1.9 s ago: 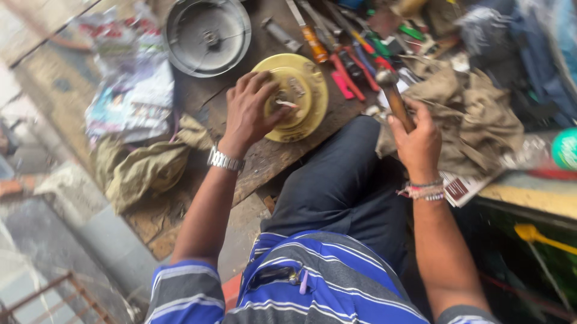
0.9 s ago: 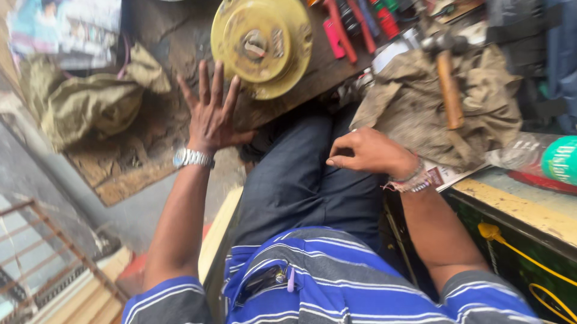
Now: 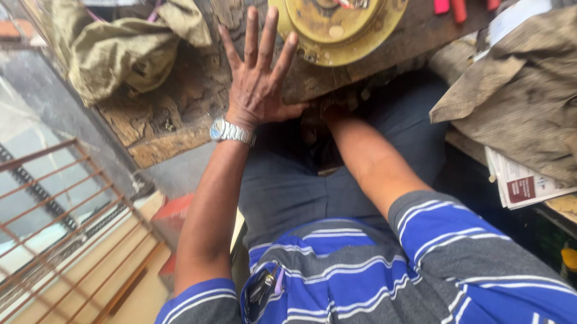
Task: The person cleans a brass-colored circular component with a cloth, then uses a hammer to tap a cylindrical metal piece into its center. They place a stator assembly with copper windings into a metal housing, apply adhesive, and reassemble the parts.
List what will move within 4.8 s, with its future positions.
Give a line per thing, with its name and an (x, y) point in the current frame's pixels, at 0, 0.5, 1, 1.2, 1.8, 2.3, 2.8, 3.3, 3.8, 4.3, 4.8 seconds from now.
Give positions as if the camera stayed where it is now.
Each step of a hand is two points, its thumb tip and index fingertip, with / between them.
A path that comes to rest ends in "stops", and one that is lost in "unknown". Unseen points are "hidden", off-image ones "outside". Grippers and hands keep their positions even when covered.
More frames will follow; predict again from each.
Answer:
brass-colored circular motor housing: (335, 18) (335, 18) (335, 18) (335, 18) (335, 18) (335, 18) (335, 18) (335, 18) (335, 18) outside outside
hollow cylindrical metal piece: hidden hidden hidden hidden hidden hidden hidden (380, 122) (445, 21) outside outside
right hand: (298, 88)/(292, 73) (272, 109)/(262, 90) (303, 108)/(303, 94) (299, 81)/(299, 71) (288, 49)/(287, 42) (283, 73)/(281, 67) (304, 101)/(300, 96) (386, 126)/(398, 117) outside outside outside

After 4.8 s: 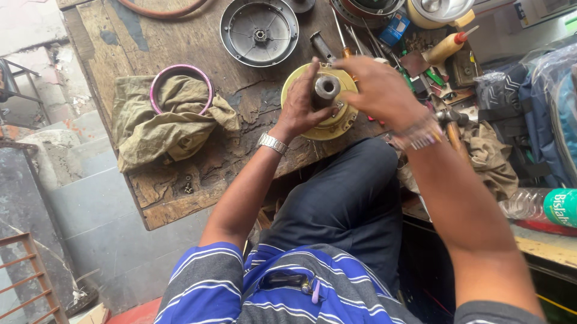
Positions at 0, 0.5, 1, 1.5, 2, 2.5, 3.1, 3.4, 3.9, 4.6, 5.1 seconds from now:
ball-peen hammer with wooden handle: (454, 137) (454, 137) (454, 137) (454, 137) (454, 137) (451, 136) (380, 111) (424, 90) (412, 82) (346, 110) (360, 93)
hollow cylindrical metal piece: (325, 90) (329, 74) (306, 66) (307, 77) (309, 95) (323, 95) (325, 98) (324, 98) (320, 94) (316, 100) (321, 102)
left hand: (335, 110)/(315, 59) (335, 88)/(327, 59) (307, 73)/(300, 50) (308, 84)/(302, 56) (318, 112)/(309, 81) (328, 110)/(321, 80) (329, 114)/(327, 85) (328, 113)/(325, 85) (325, 109)/(320, 81) (324, 113)/(319, 86) (327, 115)/(317, 89)
right hand: (347, 95)/(340, 69) (342, 113)/(345, 102) (326, 103)/(328, 96) (315, 96)/(316, 93) (368, 116)/(382, 95) (445, 151)/(462, 130) (366, 135)/(374, 123) (400, 137)/(404, 122) (394, 126)/(403, 110) (346, 130)/(361, 115) (361, 120)/(368, 106)

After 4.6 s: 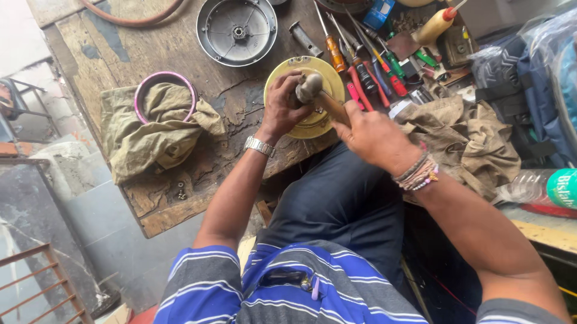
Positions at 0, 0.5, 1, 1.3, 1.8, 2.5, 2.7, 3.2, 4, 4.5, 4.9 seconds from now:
ball-peen hammer with wooden handle: (329, 104) (335, 87) (348, 80) (336, 85) (335, 92) (435, 80) (330, 106) (332, 101) (334, 85) (337, 77) (342, 76)
hollow cylindrical metal piece: (305, 94) (310, 95) (310, 95) (310, 96) (309, 98) (310, 83) (305, 90) (305, 91) stops
right hand: (334, 124)/(349, 106) (344, 113)/(352, 98) (354, 106)/(368, 94) (339, 105)/(354, 91) (340, 111)/(356, 93) (373, 119)/(383, 98) (335, 121)/(349, 109) (341, 128)/(352, 113) (341, 109)/(349, 102) (347, 100)/(361, 93) (349, 91)/(365, 87)

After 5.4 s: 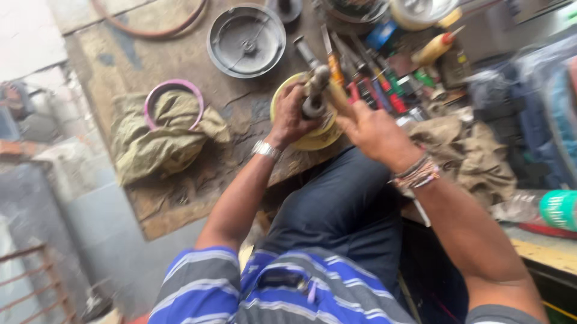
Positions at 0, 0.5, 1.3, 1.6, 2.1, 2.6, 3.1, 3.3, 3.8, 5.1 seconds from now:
ball-peen hammer with wooden handle: (334, 95) (437, 114) (335, 119) (327, 126) (390, 137) (380, 151) (359, 125) (377, 98) (348, 94) (333, 136)
right hand: (338, 120)/(355, 110) (381, 144)/(386, 128) (349, 148)/(363, 134) (333, 146)/(348, 133) (366, 161)/(375, 148) (351, 158)/(364, 145) (355, 147)/(364, 139) (376, 134)/(387, 124) (352, 125)/(365, 118) (337, 157)/(352, 145)

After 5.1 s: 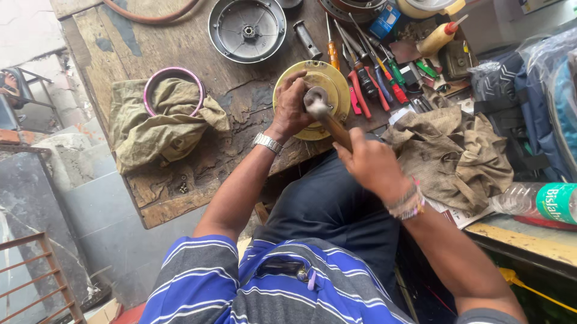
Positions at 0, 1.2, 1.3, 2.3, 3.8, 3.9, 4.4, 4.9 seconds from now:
ball-peen hammer with wooden handle: (334, 126) (451, 153) (455, 153) (457, 160) stops
brass-colored circular motor housing: (312, 101) (312, 101) (312, 101) (309, 99) (303, 121) (302, 119) (311, 106) (313, 100)
hollow cylindrical metal piece: (315, 98) (313, 98) (310, 94) (231, 138) stops
left hand: (320, 114)/(308, 93) (323, 109)/(310, 88) (324, 104)/(308, 85) (317, 101)/(280, 66) (281, 106)/(311, 110) (282, 103)/(313, 110) (295, 88)/(297, 88) (329, 88)/(300, 62)
right hand: (338, 147)/(353, 135) (441, 168)/(462, 171) (445, 173)/(475, 161) (311, 167)/(312, 159) (338, 143)/(339, 169) (339, 139)/(337, 157) (348, 130)/(347, 134) (351, 133)/(350, 134)

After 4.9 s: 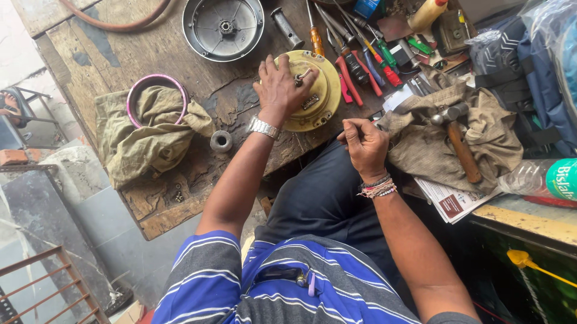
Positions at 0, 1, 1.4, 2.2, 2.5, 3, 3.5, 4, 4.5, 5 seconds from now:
ball-peen hammer with wooden handle: (458, 141) (458, 141) (458, 141) (453, 136) (458, 113) (380, 58) (427, 65) (359, 124) (334, 96) (354, 93)
hollow cylindrical metal piece: (221, 141) (256, 103) (304, 75) (301, 82) (305, 80) (305, 79) (312, 88) (309, 90) (308, 72) (309, 85)
left hand: (318, 76)/(285, 53) (279, 110)/(236, 76) (321, 86)/(296, 38) (317, 96)/(299, 71) (319, 94)/(297, 57) (319, 94)/(296, 54) (321, 103)/(313, 71) (319, 104)/(311, 73) (320, 88)/(309, 64) (322, 97)/(307, 75)
right hand: (345, 122)/(345, 124) (333, 127)/(336, 126) (333, 128)/(337, 127) (444, 153)/(465, 126) (455, 127)/(479, 100) (370, 105)/(374, 86) (370, 109)/(382, 92) (343, 131)/(361, 116) (337, 117)/(348, 104) (356, 121)/(366, 102)

